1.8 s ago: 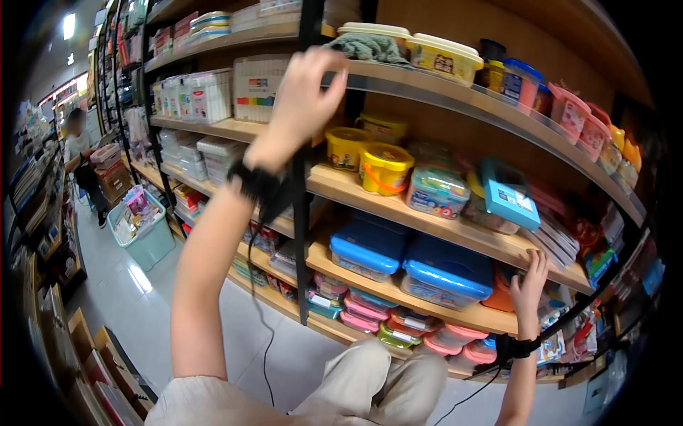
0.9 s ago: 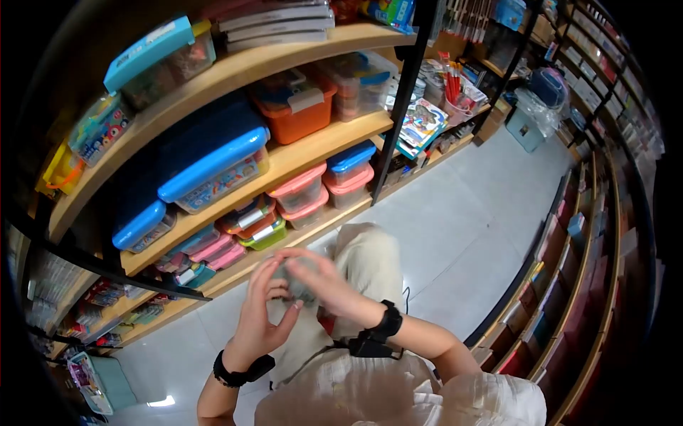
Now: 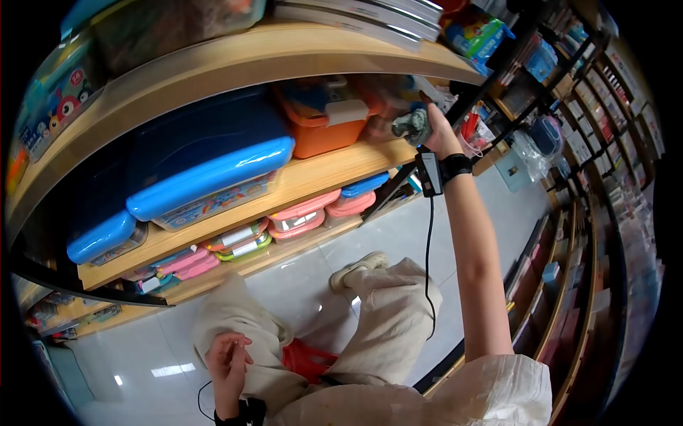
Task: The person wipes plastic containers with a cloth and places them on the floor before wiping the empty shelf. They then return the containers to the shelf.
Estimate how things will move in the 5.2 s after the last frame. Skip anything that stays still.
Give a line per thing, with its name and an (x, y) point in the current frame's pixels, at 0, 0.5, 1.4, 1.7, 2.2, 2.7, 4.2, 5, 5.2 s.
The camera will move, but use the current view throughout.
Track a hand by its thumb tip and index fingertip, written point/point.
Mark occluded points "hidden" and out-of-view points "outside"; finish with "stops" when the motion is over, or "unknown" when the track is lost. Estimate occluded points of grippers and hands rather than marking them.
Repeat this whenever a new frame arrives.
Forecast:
grey-green striped cloth: (411, 127) (402, 142) (473, 232) (462, 280) (428, 337) hidden (157, 354) (283, 327) (264, 320)
clear plastic box with blue handle: (397, 106) (397, 114) (438, 159) (437, 202) (360, 285) (294, 333) (280, 310) (304, 305) (301, 307)
left hand: (239, 343)/(241, 336) (241, 344)/(244, 335) (384, 189)/(366, 189) (405, 207)/(369, 192) (247, 277)/(244, 257) (224, 310)/(226, 291) (218, 312)/(255, 290) (224, 318)/(253, 304) (223, 316)/(252, 303)
right hand: (423, 93)/(407, 98) (421, 107)/(409, 114) (455, 188)/(442, 185) (443, 250)/(436, 240) (415, 315)/(401, 297) (372, 320)/(362, 303) (246, 314)/(226, 269) (402, 257)/(390, 233) (334, 296)/(311, 258)

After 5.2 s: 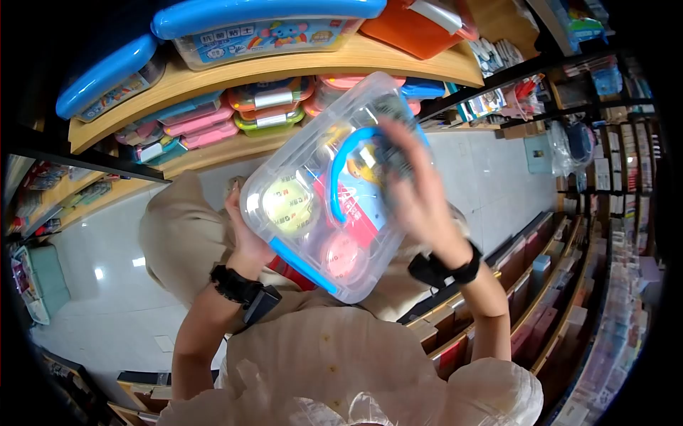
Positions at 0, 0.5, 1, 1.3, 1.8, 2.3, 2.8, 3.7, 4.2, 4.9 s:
grey-green striped cloth: (393, 144) (381, 227) (425, 153) (444, 201) (419, 228) (398, 249) (356, 235) (370, 221) (374, 221) (434, 55)
clear plastic box with blue handle: (336, 189) (346, 201) (321, 191) (325, 209) (323, 226) (317, 192) (329, 196) (387, 179) stops
orange plastic box with white handle: (422, 24) (422, 24) (422, 24) (422, 24) (422, 24) (422, 24) (422, 24) (422, 24) (422, 24) (423, 1)
left hand: (235, 186)/(275, 174) (238, 182)/(286, 177) (257, 198)/(280, 186) (220, 192)/(265, 186) (234, 197)/(267, 192) (230, 182)/(253, 180) (279, 197)/(282, 183) (353, 218)/(359, 218) (358, 212)/(362, 209) (375, 205)/(383, 201)
right hand: (400, 176)/(391, 122) (404, 256)/(388, 238) (433, 179)/(423, 133) (454, 197)/(439, 174) (412, 202)/(407, 189) (390, 211)/(388, 204) (362, 206)/(346, 208) (380, 203)/(376, 205) (379, 204)/(379, 209) (458, 28)/(433, 20)

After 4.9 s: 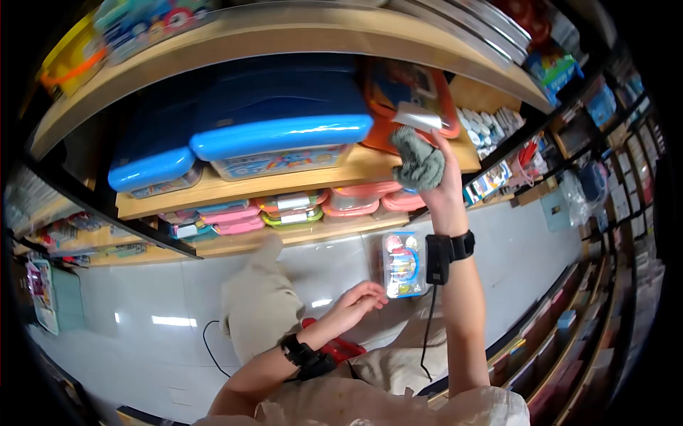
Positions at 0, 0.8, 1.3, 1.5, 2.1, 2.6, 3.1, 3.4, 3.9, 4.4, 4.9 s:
grey-green striped cloth: (417, 161) (444, 214) (414, 357) (415, 372) (530, 217) (336, 307) (392, 259) (407, 268) (484, 207) (472, 225) (416, 232)
orange plastic box with white handle: (409, 104) (428, 141) (404, 271) (405, 275) (390, 268) (410, 270) (395, 290) (388, 298) hidden hidden hidden
left hand: (376, 296)/(384, 292) (348, 280)/(352, 266) (339, 256)/(370, 250) (345, 262)/(375, 257) (322, 253)/(364, 248) (325, 269)/(364, 266) (327, 258)/(373, 249) (347, 269)/(377, 260) unknown
right hand: (436, 131)/(415, 127) (468, 175)/(450, 170) (432, 333)/(430, 311) (436, 346)/(437, 324) (530, 232)/(548, 195) (331, 346)/(302, 332) (404, 285)/(387, 251) (420, 297)/(404, 266) (497, 212)/(498, 173) (484, 225)/(479, 197) (437, 274)/(425, 231)

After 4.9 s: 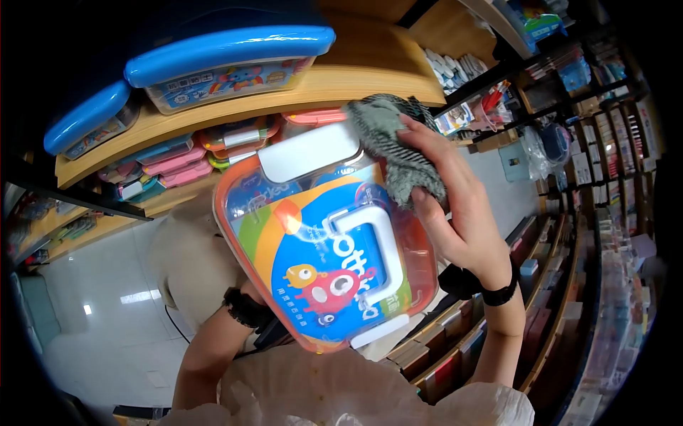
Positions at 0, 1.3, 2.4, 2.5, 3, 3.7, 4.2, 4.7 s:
grey-green striped cloth: (397, 144) (425, 187) (345, 264) (346, 300) (386, 225) (422, 219) (379, 238) (422, 227)
orange plastic box with white handle: hidden hidden (313, 190) (324, 199) (330, 208) (343, 222) stops
right hand: (425, 197)/(410, 142) (439, 216)/(428, 189) (364, 310)/(354, 279) (360, 324)/(349, 299) (396, 264)/(390, 227) (415, 257)/(429, 219) (398, 260)/(402, 216) (401, 237)/(424, 222)

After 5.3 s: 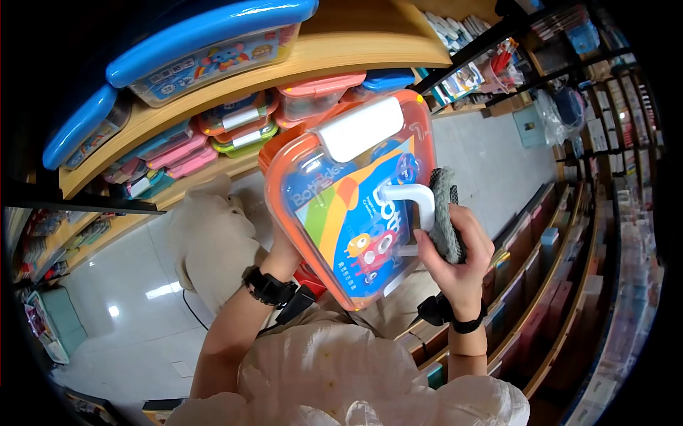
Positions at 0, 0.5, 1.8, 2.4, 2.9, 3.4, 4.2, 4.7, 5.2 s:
grey-green striped cloth: (445, 215) (476, 194) (419, 241) (412, 175) (431, 224) (423, 186) (444, 213) (400, 251) (408, 245)
orange plastic box with white handle: (350, 198) (348, 202) hidden hidden (349, 187) (350, 188) (343, 210) (322, 237) (357, 220)
left hand: (283, 179)/(308, 169) (296, 187)/(330, 183) unknown
right hand: (420, 233)/(441, 213) (463, 221)/(471, 193) (420, 269)/(416, 240) (420, 221)/(407, 182) (430, 223)/(424, 202) (413, 195)/(423, 161) (455, 188)/(454, 185) (383, 247)/(375, 230) (397, 227)/(391, 211)

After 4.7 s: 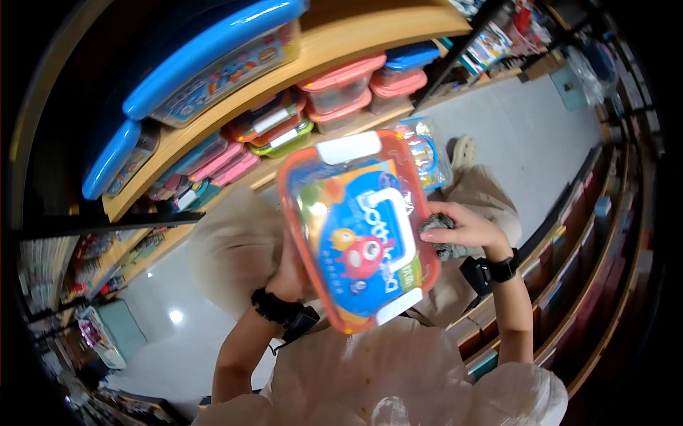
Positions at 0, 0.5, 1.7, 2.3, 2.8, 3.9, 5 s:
grey-green striped cloth: (443, 236) (453, 228) (469, 166) (456, 170) (452, 173) (464, 224) (467, 225)
orange plastic box with white handle: (359, 229) (379, 208) (354, 185) (352, 181) (368, 173) (381, 174) (381, 174)
left hand: (291, 205)/(335, 201) (318, 194)/(345, 195) (328, 177)/(333, 185) (328, 171)/(334, 175) (348, 160)/(350, 165) (263, 51)/(242, 18) (134, 82)/(161, 84)
right hand: (425, 234)/(416, 216) (439, 211)/(433, 194) (467, 149)/(466, 143) (450, 162)/(449, 157) (447, 166)/(446, 162) (461, 194)/(455, 191) (470, 198)/(464, 197)

